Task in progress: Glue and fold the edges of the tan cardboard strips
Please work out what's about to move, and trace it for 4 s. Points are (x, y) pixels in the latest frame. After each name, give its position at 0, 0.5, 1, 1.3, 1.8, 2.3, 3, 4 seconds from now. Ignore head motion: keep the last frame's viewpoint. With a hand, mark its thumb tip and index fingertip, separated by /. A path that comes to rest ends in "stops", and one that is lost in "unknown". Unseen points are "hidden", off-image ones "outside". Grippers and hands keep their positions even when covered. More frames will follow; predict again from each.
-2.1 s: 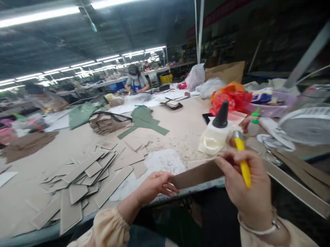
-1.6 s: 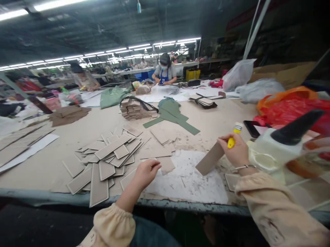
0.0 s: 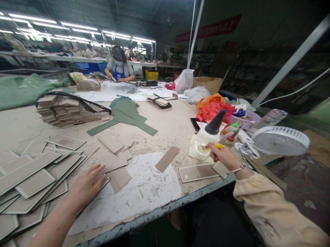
yellow-handled glue brush: (214, 147) (216, 149) (216, 152) (217, 157) (222, 162) (225, 154) (167, 179) (191, 159)
green fabric strip with pale backing: (146, 128) (146, 128) (141, 125) (141, 127) (142, 132) (136, 158) (147, 200) (138, 162)
left hand: (105, 175)/(104, 167) (116, 169)/(118, 162) (151, 136)/(158, 131) (153, 133)/(159, 132) (144, 129)/(145, 130) (114, 167)/(116, 170) (112, 222)/(122, 215) (129, 183)/(135, 171)
right hand: (207, 144)/(204, 149) (214, 150)/(209, 152) (214, 152)/(210, 154) (213, 160)/(209, 159) (216, 166)/(213, 160) (249, 167)/(228, 158) (174, 172)/(162, 176) (206, 154)/(192, 158)

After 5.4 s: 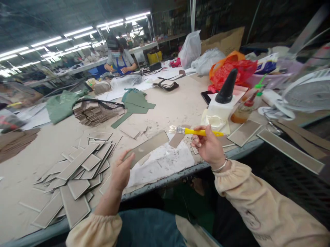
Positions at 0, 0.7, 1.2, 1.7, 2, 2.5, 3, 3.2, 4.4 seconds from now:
yellow-handled glue brush: (196, 132) (194, 132) (195, 134) (185, 141) (173, 155) (161, 164) (180, 153) (189, 149) (190, 148)
green fabric strip with pale backing: (147, 148) (163, 147) (172, 151) (167, 165) (166, 167) (166, 167) (168, 165) stops
left hand: (136, 154)/(135, 150) (157, 154)/(159, 149) (162, 159)/(164, 157) (150, 166)/(149, 161) (144, 180)/(150, 179) (145, 180)/(151, 180) (145, 180)/(150, 181) (145, 179)/(149, 182) (146, 180)/(146, 184)
right hand: (209, 124)/(197, 130) (207, 125)/(194, 131) (206, 126)/(194, 131) (194, 130)/(185, 139) (172, 149)/(170, 154) (156, 161)/(159, 164) (175, 151)/(177, 154) (184, 146)/(186, 149) (184, 146)/(187, 150)

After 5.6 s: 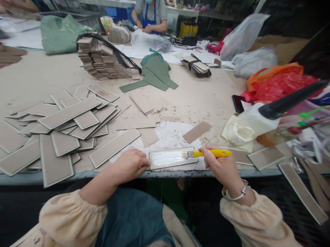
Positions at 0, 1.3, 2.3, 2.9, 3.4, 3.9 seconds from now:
yellow-handled glue brush: (207, 154) (222, 152) (265, 141) (259, 135) (213, 146) (206, 146)
tan cardboard strip: (197, 132) (197, 132) (199, 129) (200, 131) (174, 156) (175, 155)
green fabric strip with pale backing: (173, 158) (173, 158) (173, 165) stops
left hand: (148, 165)/(145, 170) (147, 164)/(146, 169) (195, 140)/(190, 133) (198, 135)/(190, 135) (157, 150)/(158, 150) (146, 163)/(147, 156)
right hand: (202, 149)/(200, 154) (219, 147)/(213, 150) (257, 143)/(256, 136) (244, 139)/(248, 133) (201, 148)/(208, 147) (195, 148)/(201, 146)

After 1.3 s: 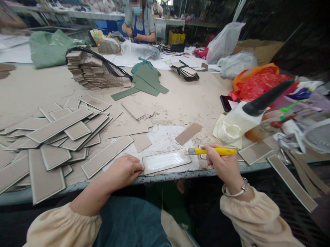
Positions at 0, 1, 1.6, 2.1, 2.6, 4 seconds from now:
yellow-handled glue brush: (210, 151) (245, 137) (240, 132) (202, 146) (196, 146) (193, 148)
tan cardboard strip: (188, 134) (194, 131) (197, 132) (167, 161) stops
left hand: (141, 170)/(140, 175) (187, 141)/(182, 135) (187, 137)/(180, 137) (148, 154)/(150, 154) (139, 168)/(141, 161) (144, 175)/(143, 157)
right hand: (207, 146)/(203, 149) (238, 140)/(237, 133) (228, 137)/(231, 131) (191, 148)/(197, 147) (185, 149)/(192, 147) (184, 152)/(189, 149)

